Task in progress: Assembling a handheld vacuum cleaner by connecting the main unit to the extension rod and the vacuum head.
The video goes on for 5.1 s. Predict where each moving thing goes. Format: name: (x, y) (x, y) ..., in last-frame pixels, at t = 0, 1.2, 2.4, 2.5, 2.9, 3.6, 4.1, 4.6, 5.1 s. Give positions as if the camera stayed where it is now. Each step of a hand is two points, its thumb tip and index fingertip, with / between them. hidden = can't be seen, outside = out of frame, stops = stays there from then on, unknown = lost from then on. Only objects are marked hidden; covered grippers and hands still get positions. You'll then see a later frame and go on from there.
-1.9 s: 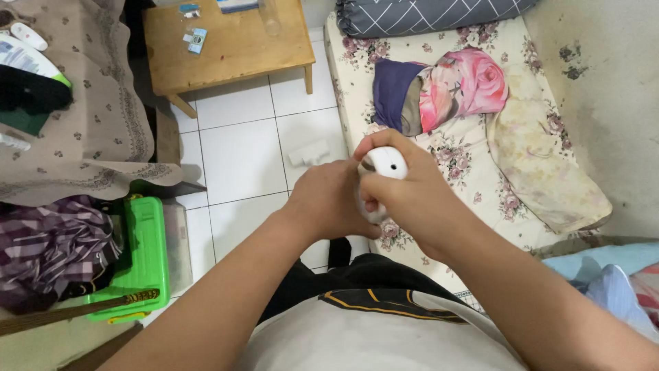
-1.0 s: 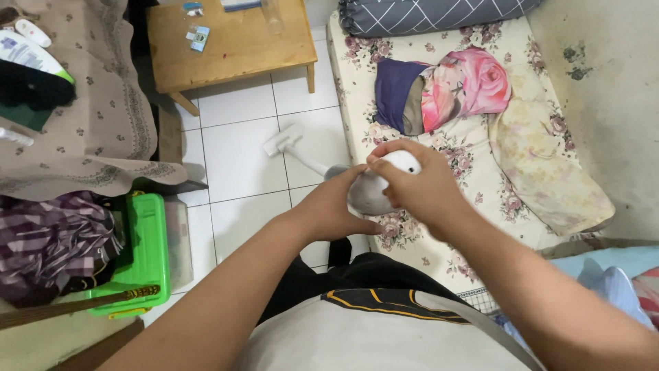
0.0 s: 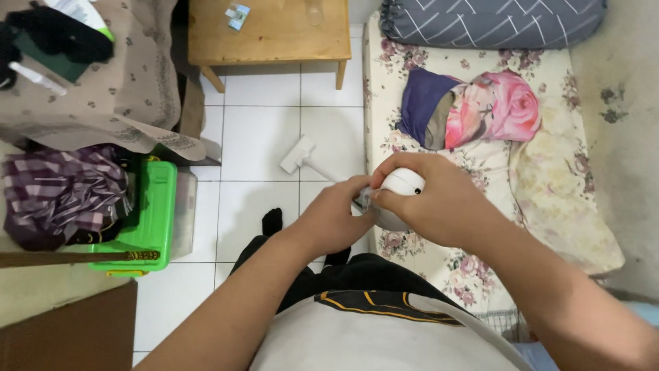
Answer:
white stick vacuum cleaner: (369, 201) (319, 166) (203, 151) (197, 154) (203, 163) (223, 170) (252, 164) (281, 136) (279, 147)
left hand: (376, 216)/(378, 180) (317, 158)/(319, 157) (206, 146)/(233, 152) (201, 150)/(229, 155) (209, 177)/(224, 157) (210, 157)/(244, 164) (231, 137)/(260, 181) (278, 152)/(286, 142) (278, 155)/(304, 166)
right hand: (372, 196)/(379, 192) (321, 153)/(319, 149) (187, 135)/(218, 109) (180, 139)/(212, 112) (198, 150)/(210, 147) (212, 136)/(216, 133) (264, 129)/(264, 133) (295, 123)/(297, 130) (291, 132)/(296, 127)

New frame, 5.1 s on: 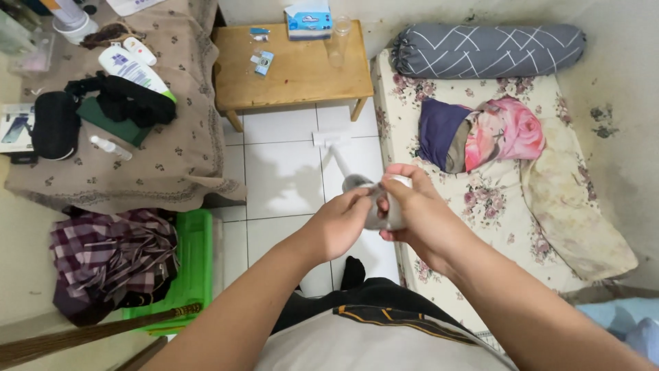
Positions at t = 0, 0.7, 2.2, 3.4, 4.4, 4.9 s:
white stick vacuum cleaner: (366, 193) (399, 227) (405, 234) (409, 253) (405, 280) (405, 278)
left hand: (367, 201)/(380, 207) (403, 213)/(406, 223) (398, 239)/(403, 209) (404, 270)/(402, 248) (401, 298)/(406, 264) (404, 300)/(411, 270)
right hand: (386, 180)/(385, 174) (418, 210)/(408, 213) (432, 208)/(422, 214) (440, 229)/(421, 224) (425, 260)/(414, 261) (425, 264)/(428, 246)

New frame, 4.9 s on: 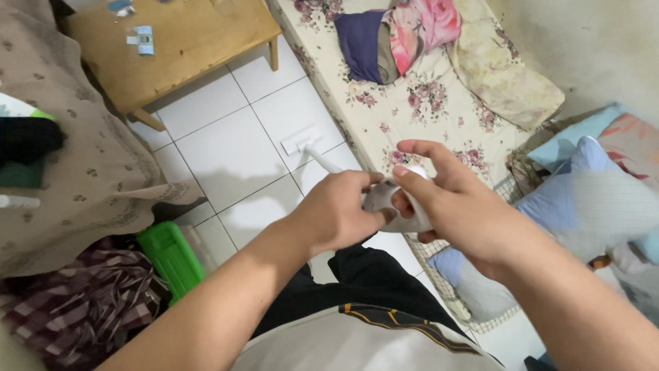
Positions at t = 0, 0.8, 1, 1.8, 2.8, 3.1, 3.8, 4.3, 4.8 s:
white stick vacuum cleaner: (383, 198) (428, 201) (435, 197) (456, 144) (484, 128) (410, 127) (367, 144) (386, 137) (378, 133)
left hand: (389, 218)/(386, 188) (432, 229)/(430, 199) (435, 224)/(435, 190) (454, 168)/(442, 138) (490, 134)/(470, 117) (443, 153)/(421, 132) (401, 173)/(371, 145) (404, 165)/(382, 142) (395, 164)/(363, 139)
right hand: (397, 174)/(393, 157) (445, 169)/(434, 175) (454, 169)/(436, 172) (476, 119)/(453, 118) (487, 100)/(485, 118) (422, 115)/(422, 128) (382, 125)/(384, 144) (391, 117)/(406, 139) (374, 109)/(391, 125)

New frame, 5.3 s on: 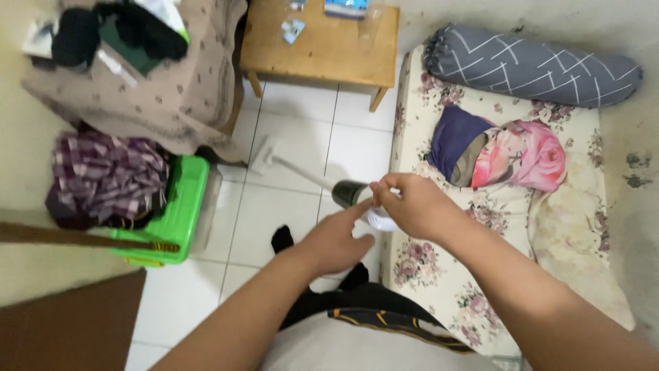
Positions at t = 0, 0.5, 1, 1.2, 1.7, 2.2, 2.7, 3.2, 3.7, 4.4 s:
white stick vacuum cleaner: (360, 199) (350, 215) (358, 207) (362, 207) (346, 198) (339, 196) (352, 228) (342, 207) (341, 205) (350, 209)
left hand: (370, 239)/(371, 200) (370, 245)/(373, 232) (364, 230)/(359, 187) (365, 223)/(360, 187) (355, 225)/(337, 182) (359, 232)/(356, 194) (379, 265)/(367, 199) (368, 266)/(338, 196) (364, 245)/(351, 195) (361, 239)/(357, 195)
right hand: (376, 187)/(381, 203) (354, 218)/(357, 230) (360, 181)/(360, 194) (365, 166)/(352, 177) (362, 183)/(353, 195) (355, 202)/(346, 196) (362, 211)/(337, 189) (365, 201)/(352, 197) (367, 208)/(352, 193) (377, 205)/(368, 195)

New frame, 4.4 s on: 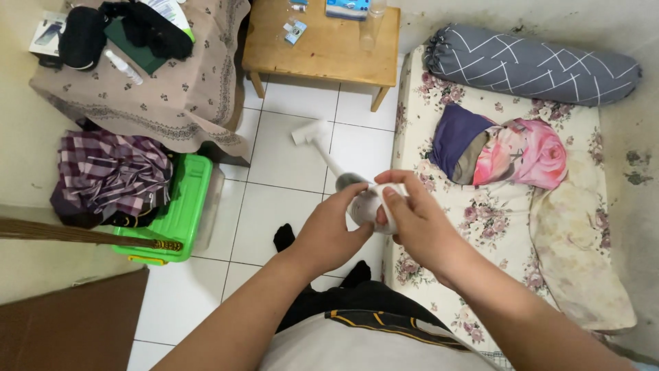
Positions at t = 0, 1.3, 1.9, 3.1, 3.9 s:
white stick vacuum cleaner: (360, 199) (350, 213) (359, 210) (315, 199) (317, 281)
left hand: (372, 228)/(367, 185) (335, 260)/(353, 199) (340, 262)/(350, 214) (304, 232)/(322, 191) (305, 318)/(324, 268)
right hand: (388, 195)/(378, 185) (360, 209)/(355, 183) (371, 194)/(366, 177) (326, 193)/(341, 168) (320, 288)/(329, 256)

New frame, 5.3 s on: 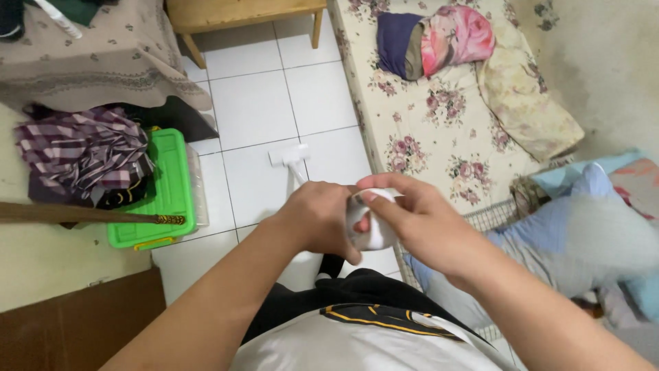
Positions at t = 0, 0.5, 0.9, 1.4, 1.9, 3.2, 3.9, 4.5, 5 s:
white stick vacuum cleaner: (360, 214) (340, 248) (313, 253) (313, 269) (288, 266) (236, 275) (218, 306) (183, 364) outside
left hand: (355, 264)/(348, 227) (326, 298)/(328, 252) (301, 293)/(300, 244) (298, 322)/(295, 265) (275, 309)/(278, 253) (232, 311)/(242, 257) (218, 343)/(235, 281) outside/(195, 347) outside
right hand: (370, 197)/(358, 194) (343, 222)/(334, 217) (312, 245)/(306, 233) (303, 247)/(299, 245) (275, 246)/(276, 248) (226, 282)/(227, 257) (201, 323)/(212, 287) (159, 363)/(175, 327) outside

